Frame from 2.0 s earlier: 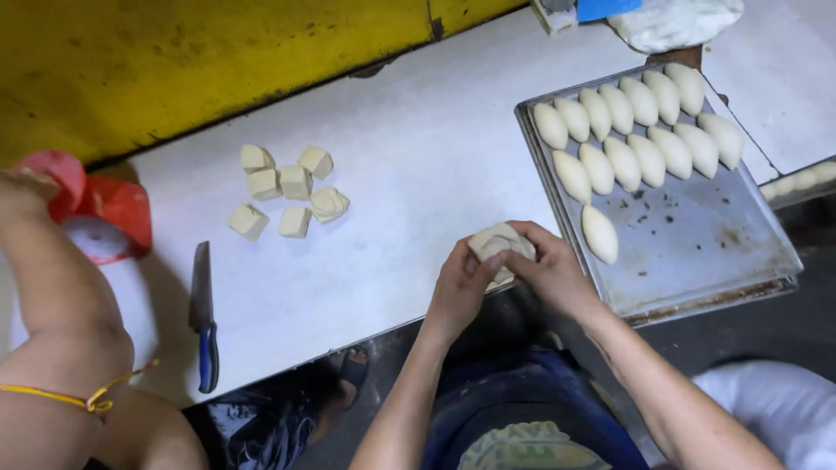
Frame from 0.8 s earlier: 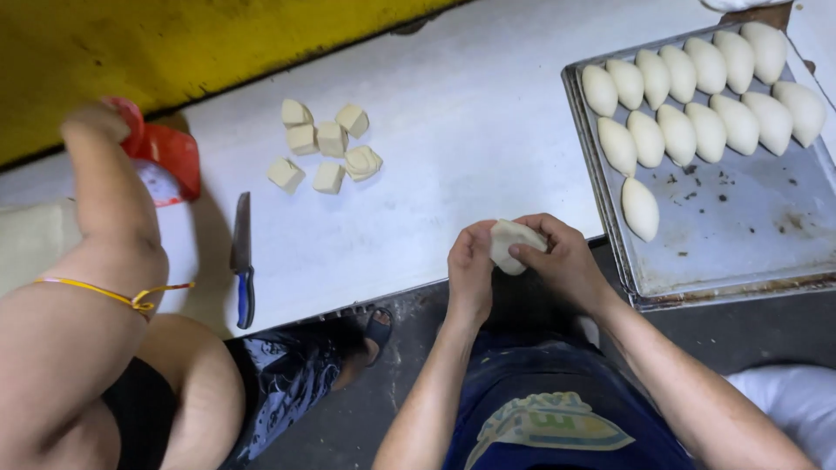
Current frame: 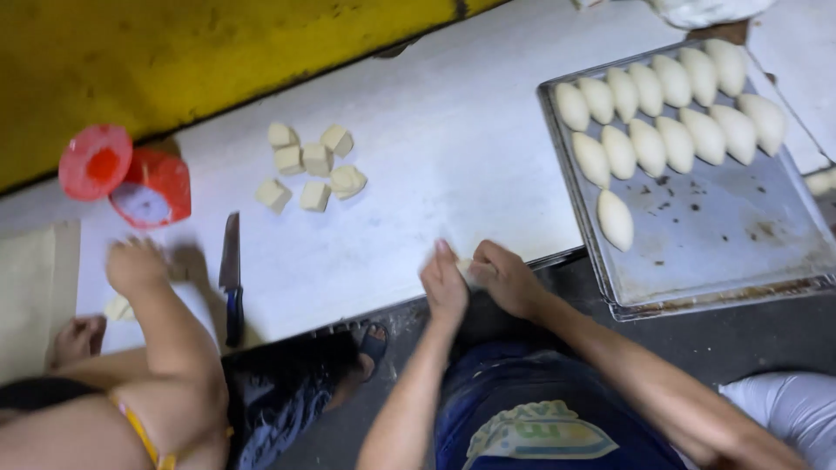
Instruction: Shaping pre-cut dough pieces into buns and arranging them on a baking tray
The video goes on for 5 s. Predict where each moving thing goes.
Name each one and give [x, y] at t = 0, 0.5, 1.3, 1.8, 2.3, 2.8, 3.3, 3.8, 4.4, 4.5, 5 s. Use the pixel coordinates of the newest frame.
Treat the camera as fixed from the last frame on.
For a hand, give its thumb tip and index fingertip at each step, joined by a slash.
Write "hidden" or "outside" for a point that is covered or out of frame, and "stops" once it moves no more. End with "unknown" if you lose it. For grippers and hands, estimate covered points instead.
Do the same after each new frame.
pale dough piece: [468, 272] [454, 227] [451, 222] [463, 233] [463, 228] [452, 231] [448, 227] [444, 223] hidden hidden hidden
left hand: [437, 244]/[459, 271] [451, 262]/[422, 235] [464, 262]/[457, 232] [449, 219]/[445, 212] [450, 209]/[450, 209] [442, 220]/[436, 193] [449, 239]/[447, 221] [454, 238]/[449, 213] [453, 243]/[450, 223] [455, 243]/[451, 221] [457, 234]/[450, 199]
right hand: [467, 267]/[476, 269] [494, 235]/[498, 217] [476, 265]/[450, 233] [465, 214]/[462, 194] [453, 200]/[461, 210] [437, 184]/[452, 199] [438, 188]/[457, 205] [448, 188]/[458, 204] stops

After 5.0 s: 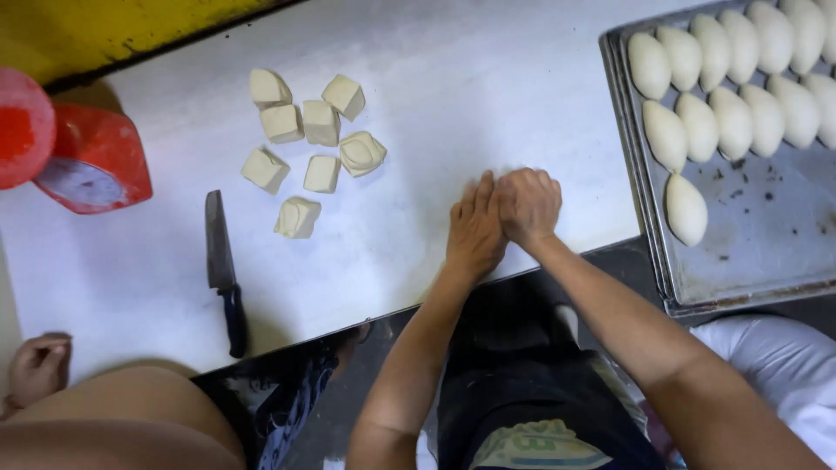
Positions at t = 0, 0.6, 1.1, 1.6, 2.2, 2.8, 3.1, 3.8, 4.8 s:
pale dough piece: hidden hidden hidden hidden [514, 258] hidden hidden hidden [674, 293]
left hand: [506, 227]/[499, 185] [507, 238]/[498, 198] [509, 237]/[506, 199] [509, 241]/[505, 203] [511, 264]/[509, 235] [542, 229]/[538, 193] [528, 176]/[528, 145] [530, 229]/[524, 196] [466, 212]/[465, 200]
right hand: [501, 179]/[510, 192] [497, 194]/[515, 207] [508, 200]/[516, 207] [501, 199]/[518, 212] [515, 273]/[513, 245] [521, 231]/[517, 189] [530, 163]/[520, 134] [508, 250]/[506, 206] [681, 311]/[673, 272]

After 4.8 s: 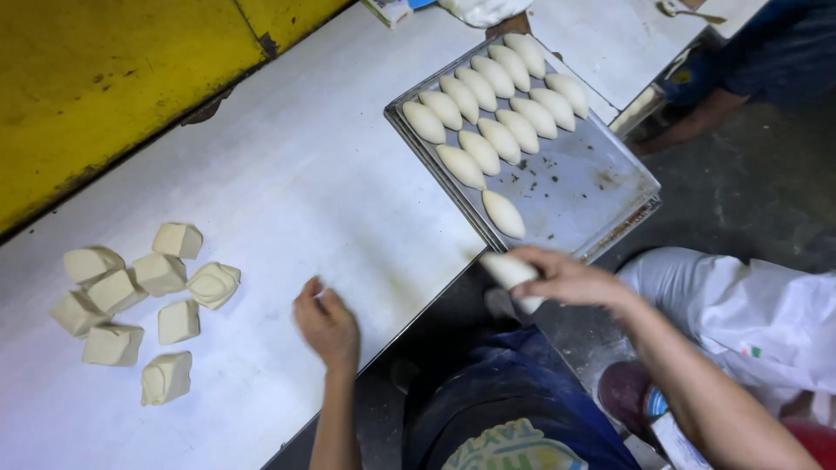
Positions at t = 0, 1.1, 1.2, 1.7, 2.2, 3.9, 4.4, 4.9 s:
pale dough piece: [512, 279] [501, 216] [489, 221] [500, 209] [495, 218] [519, 194] stops
pale dough piece: [166, 377] [166, 377] [166, 377] [166, 377] [166, 377] [166, 377] [201, 359] [359, 347]
left hand: [324, 292]/[317, 282] [510, 263]/[508, 262] [497, 268]/[496, 257] [505, 266]/[499, 256] [480, 263]/[482, 262] [373, 282]/[356, 267] [228, 356]/[184, 350] [366, 358]/[355, 323]
right hand: [514, 294]/[500, 264] [519, 215]/[497, 199] [512, 225]/[491, 206] [513, 227]/[503, 178] [499, 248]/[508, 190] [520, 174]/[511, 171] [343, 370]/[331, 337] [357, 350]/[355, 320]

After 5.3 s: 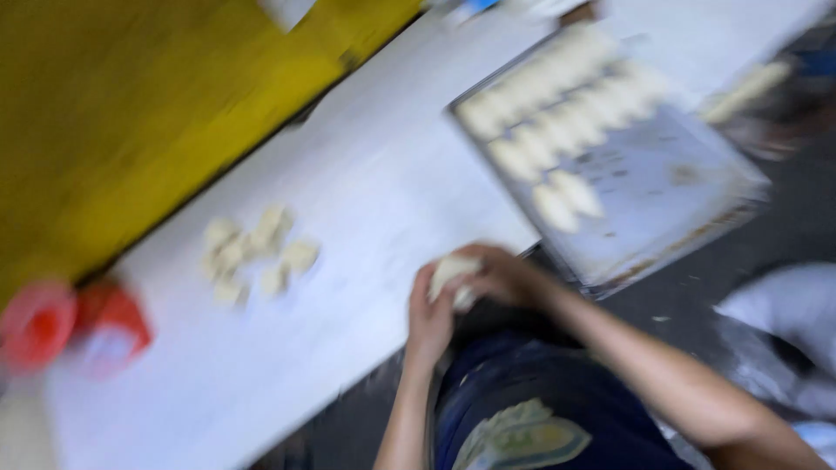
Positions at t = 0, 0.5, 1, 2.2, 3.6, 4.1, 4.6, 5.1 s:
pale dough piece: [453, 278] [449, 292] [370, 338] [371, 334] [377, 283] [370, 283] [394, 277] [389, 282]
left hand: [454, 281]/[439, 261] [441, 277]/[436, 272] [386, 315]/[388, 307] [350, 300]/[387, 305] [417, 308]/[387, 281] [405, 311]/[394, 284] [395, 259]/[384, 241] [396, 283]/[375, 256]
right hand: [458, 282]/[450, 254] [458, 300]/[455, 279] [403, 326]/[414, 319] [402, 325]/[398, 296] [414, 275]/[409, 271] [414, 293]/[401, 283] [403, 261]/[402, 243] [371, 248]/[387, 254]

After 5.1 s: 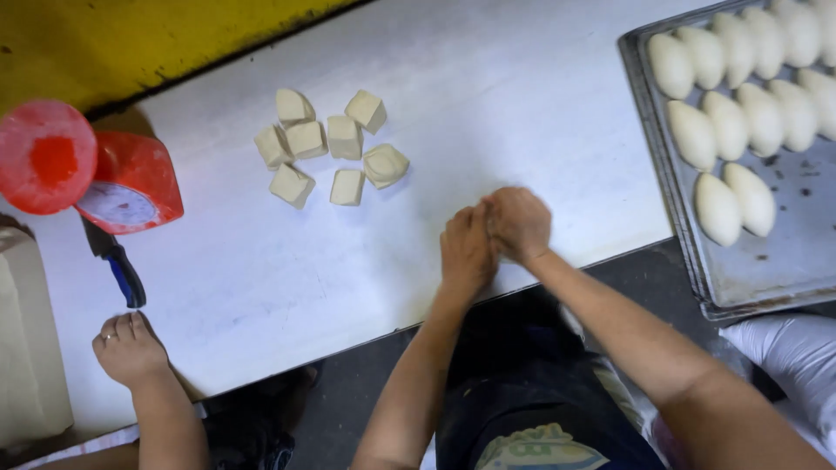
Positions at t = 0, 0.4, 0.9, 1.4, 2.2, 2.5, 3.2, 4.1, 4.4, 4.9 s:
pale dough piece: [511, 237] [509, 241] [495, 222] [481, 205] [488, 215] [502, 229] hidden hidden hidden hidden
left hand: [494, 237]/[483, 199] [492, 241]/[494, 222] [493, 241]/[490, 219] [492, 241]/[487, 215] [495, 247]/[492, 227] [503, 247]/[498, 229] [497, 226]/[493, 188] [507, 219]/[496, 184] [508, 230]/[499, 190] [508, 234]/[502, 200]
right hand: [487, 190]/[499, 202] [494, 182]/[498, 213] [480, 189]/[496, 209] [482, 192]/[499, 203] [489, 199]/[503, 213] [513, 191]/[507, 221] [491, 179]/[501, 197] [494, 168]/[503, 189] [495, 187]/[508, 199] [501, 193]/[512, 202]

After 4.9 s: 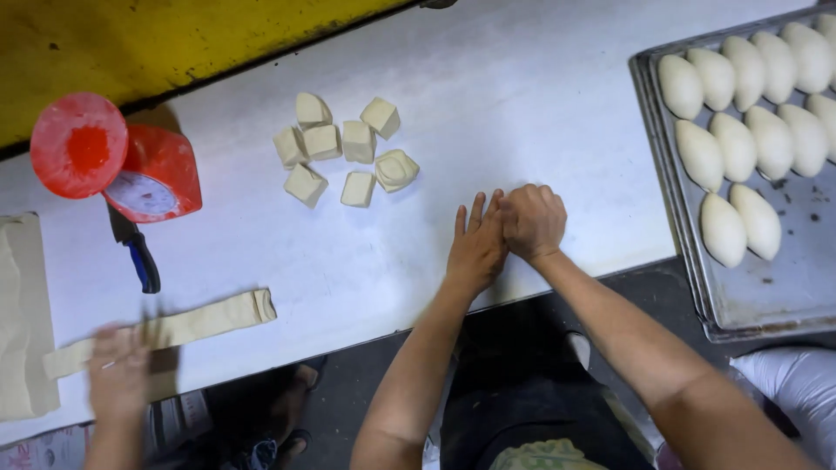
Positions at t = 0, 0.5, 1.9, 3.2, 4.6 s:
pale dough piece: hidden hidden hidden [510, 223] [784, 181]
left hand: [510, 235]/[506, 201] [509, 233]/[505, 200] [521, 219]/[509, 181] [445, 199]/[442, 185] [527, 217]/[527, 199]
right hand: [504, 193]/[515, 203] [501, 194]/[512, 193] [508, 234]/[502, 194] [530, 237]/[502, 209] [763, 216]/[758, 203]

